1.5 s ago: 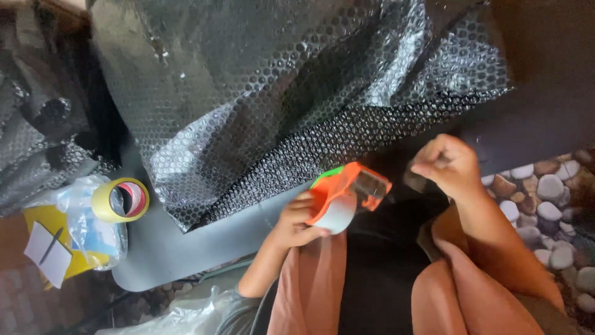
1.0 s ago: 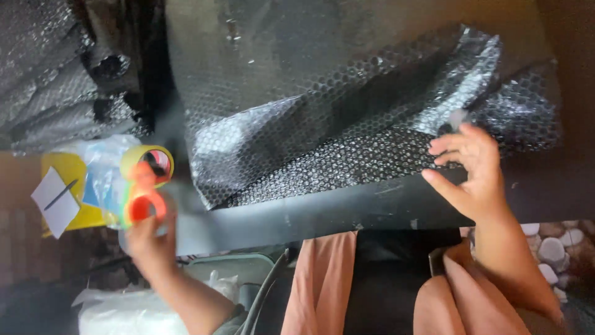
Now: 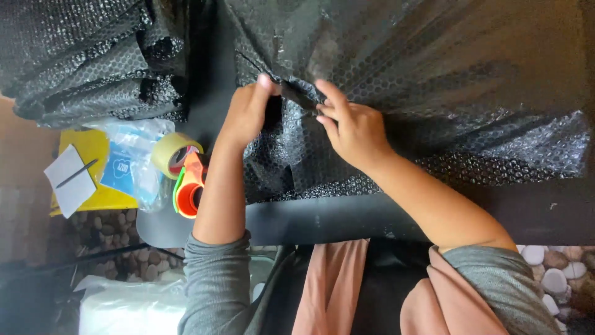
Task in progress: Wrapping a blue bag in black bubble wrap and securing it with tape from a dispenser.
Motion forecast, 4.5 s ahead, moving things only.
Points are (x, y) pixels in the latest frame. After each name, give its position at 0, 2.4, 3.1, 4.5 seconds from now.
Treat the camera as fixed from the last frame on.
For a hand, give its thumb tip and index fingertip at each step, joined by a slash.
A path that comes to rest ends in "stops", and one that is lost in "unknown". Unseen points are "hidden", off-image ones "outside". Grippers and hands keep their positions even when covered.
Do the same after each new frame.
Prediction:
black bubble wrap sheet: (390, 93) (343, 113) (360, 109) (407, 109)
clear tape strip: (324, 73) hidden (274, 24) (274, 24)
left hand: (267, 79)/(277, 104) (291, 93)/(291, 70) (279, 85)/(273, 57) (332, 140)/(325, 133)
right hand: (319, 114)/(322, 81) (250, 52)/(259, 29) (350, 57)/(336, 35) (425, 145)/(430, 113)

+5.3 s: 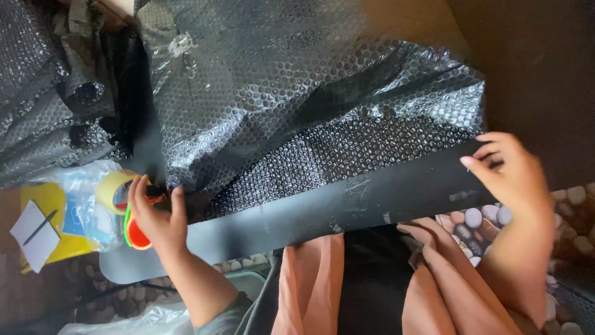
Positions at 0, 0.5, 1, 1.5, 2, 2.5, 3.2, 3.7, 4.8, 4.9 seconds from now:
orange tape dispenser: (138, 223) (139, 207) (238, 194) (383, 175) (381, 176) (379, 172) (384, 181) (387, 184) (380, 191) (383, 190)
knife with green patterned handle: hidden outside (552, 59) (545, 79) stops
clear tape strip: hidden hidden hidden hidden hidden hidden (455, 188) (453, 165) outside outside
left hand: (174, 189)/(144, 179) (167, 220)/(124, 204) unknown
right hand: (470, 161)/(483, 140) outside (506, 109)/(526, 83) (431, 176)/(421, 155) (399, 169)/(422, 145) (420, 156)/(421, 164) (430, 183)/(445, 186) (447, 151)/(458, 153) outside outside

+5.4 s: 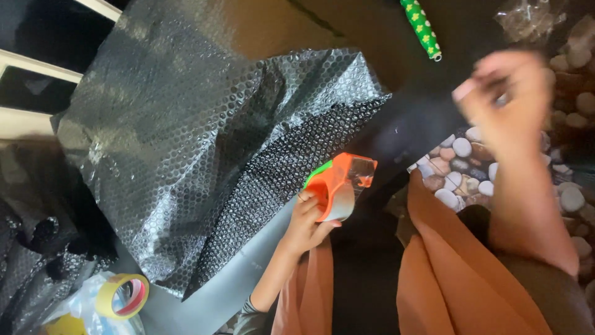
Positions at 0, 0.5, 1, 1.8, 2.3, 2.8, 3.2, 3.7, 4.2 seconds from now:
clear tape strip: hidden hidden hidden (358, 184) (358, 156) (362, 164) (379, 153) (549, 53) (545, 52)
right hand: (468, 85)/(488, 68) (360, 169)/(363, 159) (357, 182)/(363, 186) (375, 176)/(391, 176) (365, 149)/(380, 143) (356, 148)/(372, 146) (389, 141)/(402, 141) (558, 47)/(552, 70) (493, 86)/(512, 76)

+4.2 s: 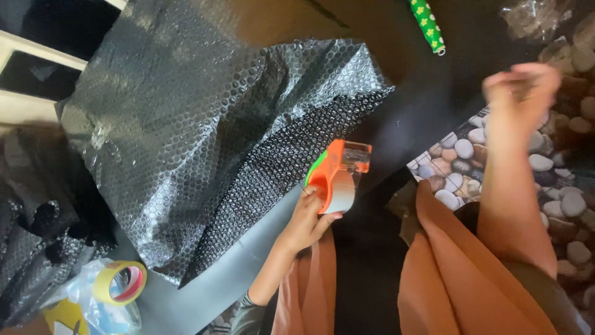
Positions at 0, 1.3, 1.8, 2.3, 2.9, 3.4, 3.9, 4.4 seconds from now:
clear tape strip: hidden (368, 196) (364, 153) (367, 161) (468, 85) (513, 73) stops
left hand: (338, 214)/(331, 207) (336, 227)/(316, 214) (332, 217)/(319, 214) (331, 212)/(315, 214) (320, 208)/(308, 210) (322, 208)/(309, 210) (334, 210)/(326, 206) (342, 214)/(325, 212)
right hand: (498, 84)/(517, 74) (385, 193)/(396, 190) (358, 136)/(375, 133) (356, 143)/(372, 144) (477, 92)/(487, 105) (518, 71)/(521, 93) (475, 102)/(486, 83) (352, 158)/(356, 161)

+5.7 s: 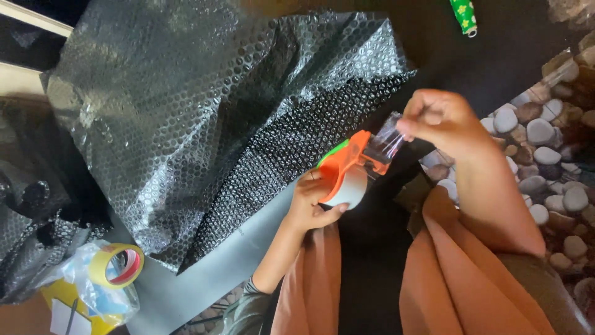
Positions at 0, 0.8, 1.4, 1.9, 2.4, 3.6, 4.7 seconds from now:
orange tape dispenser: (350, 170) (348, 169) (355, 173) (338, 163) (343, 168) (342, 170) (349, 170)
clear tape strip: (388, 136) (384, 139) (388, 156) (399, 145) (532, 84) (524, 87) (524, 87)
left hand: (348, 205)/(325, 203) (344, 208)/(329, 196) (350, 206)/(331, 202) (329, 199)/(321, 195) (330, 200)/(322, 197) (351, 209)/(337, 206) (354, 209)/(326, 203)
right hand: (397, 130)/(412, 127) (391, 123)/(411, 122) (391, 137)/(405, 137) (396, 141)/(413, 143) (545, 79)/(533, 98) (368, 155)/(377, 149) (420, 152)/(435, 152)

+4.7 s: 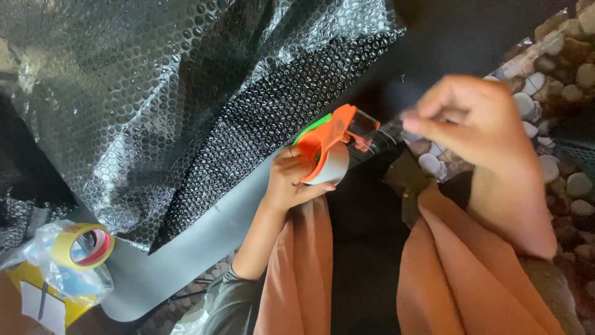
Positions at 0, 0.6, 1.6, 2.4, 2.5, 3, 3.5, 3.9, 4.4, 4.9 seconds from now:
orange tape dispenser: (330, 145) (332, 146) (322, 144) (322, 142) (319, 144) (319, 144) (339, 174) (340, 182) (334, 205) (224, 183)
clear tape strip: (383, 138) (364, 124) (494, 76) (476, 78) stops
clear tape strip: hidden hidden hidden hidden hidden (348, 161) (390, 175) (394, 153) (376, 150) (441, 101)
left hand: (334, 187)/(306, 181) (333, 187)/(307, 182) (317, 183)/(300, 183) (323, 185)/(312, 181) (326, 187)/(310, 187) (327, 190)/(309, 185) (340, 219)/(315, 204) (333, 223)/(313, 215) (333, 237)/(312, 224) (248, 226)/(228, 221)
right hand: (405, 125)/(421, 125) (356, 100)/(379, 101) (498, 79)/(493, 99) (383, 116)/(400, 91) (351, 129)/(361, 107) (349, 158)/(361, 161) (408, 166)/(421, 170) (399, 138)/(427, 140) (376, 147)/(392, 152) (440, 100)/(448, 120)

